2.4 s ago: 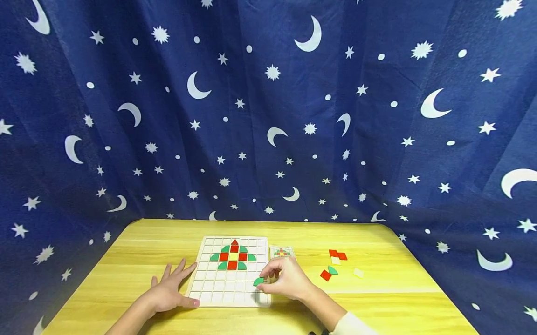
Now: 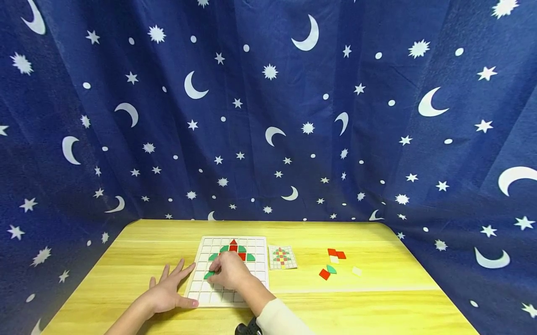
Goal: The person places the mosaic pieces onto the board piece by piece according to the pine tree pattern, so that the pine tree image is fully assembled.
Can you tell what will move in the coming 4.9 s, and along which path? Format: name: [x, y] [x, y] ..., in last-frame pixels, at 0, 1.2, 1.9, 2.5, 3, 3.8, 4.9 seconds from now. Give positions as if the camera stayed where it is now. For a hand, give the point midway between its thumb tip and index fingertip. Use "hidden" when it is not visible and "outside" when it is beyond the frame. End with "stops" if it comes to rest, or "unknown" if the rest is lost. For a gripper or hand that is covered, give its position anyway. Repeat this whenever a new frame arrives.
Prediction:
red square tile: [341, 255] [341, 255] [341, 255] [341, 255] [341, 255] [343, 257] [279, 272]
right hand: [212, 281] [282, 268] [339, 255] [347, 259] [348, 260] [350, 263] [282, 279]

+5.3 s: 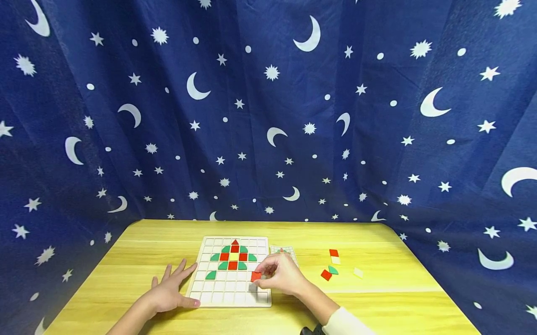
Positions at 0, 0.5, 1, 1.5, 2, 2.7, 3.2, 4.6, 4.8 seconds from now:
red square tile: [256, 276] [234, 274] [223, 274] stops
right hand: [260, 283] [237, 281] [226, 279] [225, 279] [224, 279] [246, 273] [297, 265] [339, 275] [339, 275]

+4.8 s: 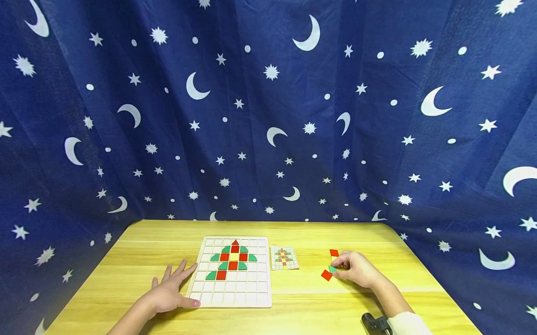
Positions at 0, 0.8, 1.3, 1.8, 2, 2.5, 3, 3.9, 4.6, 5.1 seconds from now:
green quarter-circle tile: [332, 270] [334, 269] [315, 276] [281, 283] [268, 281] [255, 277] stops
right hand: [339, 275] [340, 276] [321, 282] [285, 290] [273, 289] [260, 284] [256, 282] [257, 282] [265, 279] [302, 276]

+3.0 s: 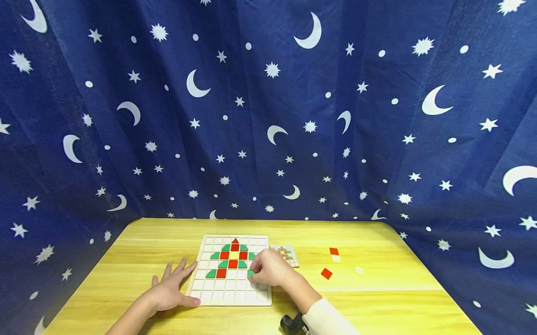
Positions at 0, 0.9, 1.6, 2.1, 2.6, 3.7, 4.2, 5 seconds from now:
red square tile: [326, 274] [326, 274] [326, 274] [326, 274] [326, 274] [327, 272] [325, 273] [285, 277]
right hand: [256, 280] [257, 280] [265, 278] [302, 275] [326, 277] [335, 281] [333, 281] [293, 286]

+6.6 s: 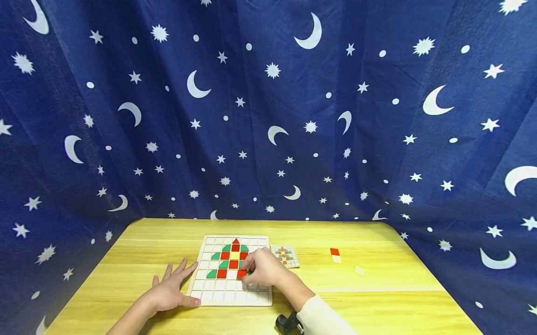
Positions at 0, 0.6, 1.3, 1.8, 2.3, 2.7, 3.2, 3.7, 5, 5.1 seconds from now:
pale yellow square tile: [360, 271] [360, 271] [360, 271] [360, 271] [360, 271] [360, 271] [360, 271] [360, 271] [324, 273] [315, 275]
right hand: [247, 280] [248, 280] [248, 279] [249, 279] [266, 277] [305, 273] [356, 271] [368, 276] [333, 281] [323, 281]

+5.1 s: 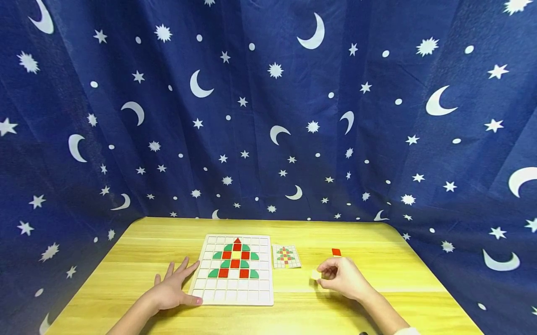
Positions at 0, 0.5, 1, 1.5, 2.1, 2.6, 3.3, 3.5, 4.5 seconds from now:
pale yellow square tile: [316, 275] [279, 278] [250, 277] [235, 273] stops
right hand: [325, 282] [286, 286] [256, 285] [242, 280] [239, 278] [248, 274] [312, 259] [328, 256] [345, 253]

